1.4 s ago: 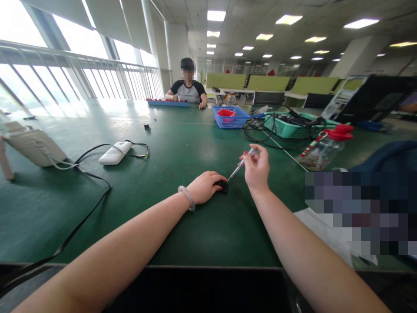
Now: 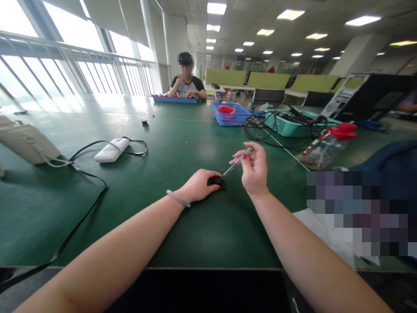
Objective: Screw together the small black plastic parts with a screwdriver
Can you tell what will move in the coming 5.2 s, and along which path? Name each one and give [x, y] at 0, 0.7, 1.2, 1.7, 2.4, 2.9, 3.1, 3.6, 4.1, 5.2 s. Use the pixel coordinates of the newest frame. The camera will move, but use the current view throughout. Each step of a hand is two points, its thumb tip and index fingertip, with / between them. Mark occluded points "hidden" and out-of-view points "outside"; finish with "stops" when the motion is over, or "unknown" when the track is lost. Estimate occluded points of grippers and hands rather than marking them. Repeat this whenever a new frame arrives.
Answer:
right hand: [243, 154]/[245, 145] [243, 153]/[245, 145] [243, 151]/[246, 145] [239, 151]/[246, 143] [239, 153]/[244, 148] [241, 156]/[244, 154] [240, 157]/[243, 156] [241, 161]/[242, 155] [240, 158]/[241, 152] [240, 163]/[241, 156]

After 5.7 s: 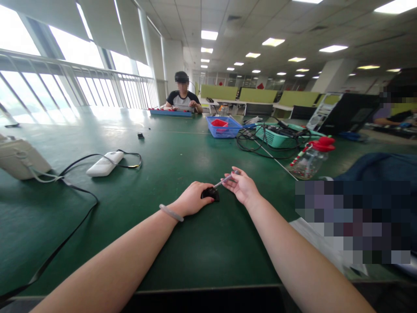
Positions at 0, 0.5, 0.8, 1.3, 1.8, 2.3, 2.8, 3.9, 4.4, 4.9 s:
clear-handled screwdriver: [226, 180] [226, 179] [226, 180] [225, 180] [223, 181] [227, 181] [226, 173] [220, 177] [214, 181] [209, 183]
left hand: [213, 199]/[215, 188] [213, 199]/[215, 188] [213, 199]/[214, 188] [211, 197]/[214, 188] [212, 197]/[216, 188] [210, 197]/[215, 186] [206, 193]/[210, 181] [206, 195]/[211, 182] [206, 195]/[210, 185] [206, 194]/[210, 189]
right hand: [232, 174]/[233, 168] [232, 173]/[233, 168] [233, 174]/[233, 168] [233, 174]/[234, 169] [230, 173]/[231, 168] [232, 167]/[232, 160] [229, 167]/[230, 158] [219, 174]/[217, 164] [214, 180]/[210, 170] [210, 184]/[204, 177]

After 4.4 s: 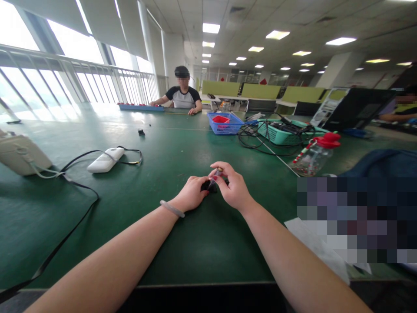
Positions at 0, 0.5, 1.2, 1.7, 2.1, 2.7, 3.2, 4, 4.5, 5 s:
clear-handled screwdriver: [215, 177] [210, 180] [218, 173] [245, 164] [244, 169] [230, 172] [235, 171] [233, 173] stops
black plastic housing: [208, 186] [207, 187] [208, 186] [208, 187] [208, 187] [209, 189] [210, 209] [113, 219] stops
black plastic insert with metal pins: [225, 185] [225, 185] [225, 185] [225, 185] [225, 185] hidden hidden [101, 209] [90, 212] hidden
left hand: [207, 192]/[211, 182] [207, 191]/[211, 186] [207, 191]/[211, 178] [197, 179]/[204, 169] [193, 184]/[200, 179] [215, 193]/[214, 180] [215, 213]/[216, 208] [101, 209]/[114, 198] [94, 214]/[103, 202] [107, 220]/[113, 208]
right hand: [215, 176]/[211, 167] [210, 181]/[204, 174] [218, 170]/[217, 163] [255, 155]/[259, 149] [249, 159]/[252, 151] [234, 161]/[235, 156] [241, 160]/[242, 154] [238, 161]/[239, 156] [238, 161]/[239, 155] [235, 161]/[237, 156]

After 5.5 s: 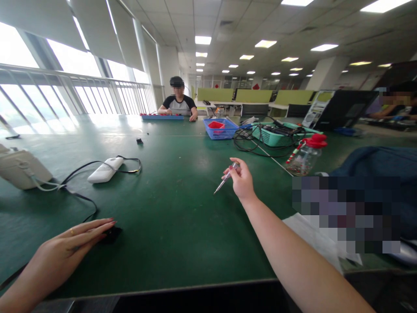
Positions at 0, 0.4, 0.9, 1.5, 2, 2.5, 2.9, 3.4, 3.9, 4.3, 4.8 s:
clear-handled screwdriver: [226, 178] [227, 178] [226, 178] [226, 179] [226, 179] [225, 179] [220, 177] [220, 176] [219, 176] [215, 180] [221, 172]
black plastic housing: [113, 235] [108, 240] [105, 240] [110, 237] [109, 234] [149, 225] [210, 186] [207, 189] stops
left hand: [99, 240]/[111, 223] [93, 249]/[109, 233] unknown
right hand: [229, 165]/[230, 160] [229, 166]/[230, 160] [229, 166]/[230, 160] [228, 166]/[230, 161] [229, 166]/[230, 160] [227, 166]/[228, 160] [219, 173]/[217, 162] [219, 173]/[220, 160] [221, 173]/[220, 161] [216, 178]/[212, 168] [223, 169]/[224, 159]

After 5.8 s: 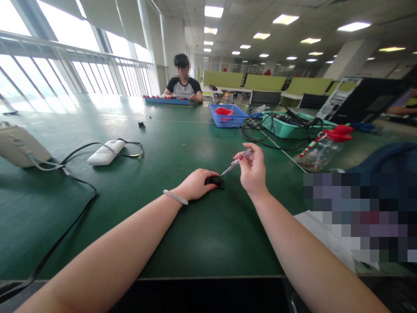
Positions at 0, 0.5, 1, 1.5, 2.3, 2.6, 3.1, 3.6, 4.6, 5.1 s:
clear-handled screwdriver: [237, 163] [236, 162] [236, 164] [234, 168] [235, 164] [224, 167] [234, 163] [229, 168] [221, 168] [239, 162]
right hand: [240, 155]/[243, 145] [243, 151]/[244, 143] [244, 152]/[247, 148] [242, 160]/[243, 156] [238, 155]/[240, 147] [221, 165]/[219, 155] [237, 156]/[238, 148] [234, 162]/[232, 150] [222, 167]/[216, 158] [249, 154]/[253, 147]

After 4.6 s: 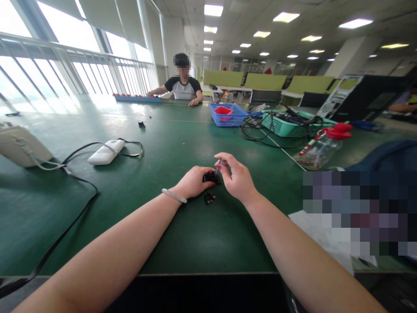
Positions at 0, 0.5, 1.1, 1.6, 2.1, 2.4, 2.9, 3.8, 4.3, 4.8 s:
clear-handled screwdriver: [219, 166] [237, 161] [240, 161] [238, 162] [239, 163] [237, 163] [235, 165] stops
black plastic housing: [211, 177] [211, 178] [210, 179] [210, 180] [192, 217] [131, 228] [119, 225] [120, 226] [118, 227] [118, 229]
left hand: [213, 184]/[216, 173] [211, 181]/[215, 170] [195, 170]/[203, 161] [215, 180]/[217, 170] [194, 226]/[201, 213] [129, 238]/[142, 221] [92, 240]/[100, 216] [107, 226]/[128, 215] [99, 231]/[115, 206] [101, 232]/[118, 209]
right hand: [221, 165]/[214, 157] [247, 152]/[251, 146] [250, 153]/[255, 147] [248, 154]/[252, 148] [247, 154]/[250, 148] [244, 154]/[247, 148] stops

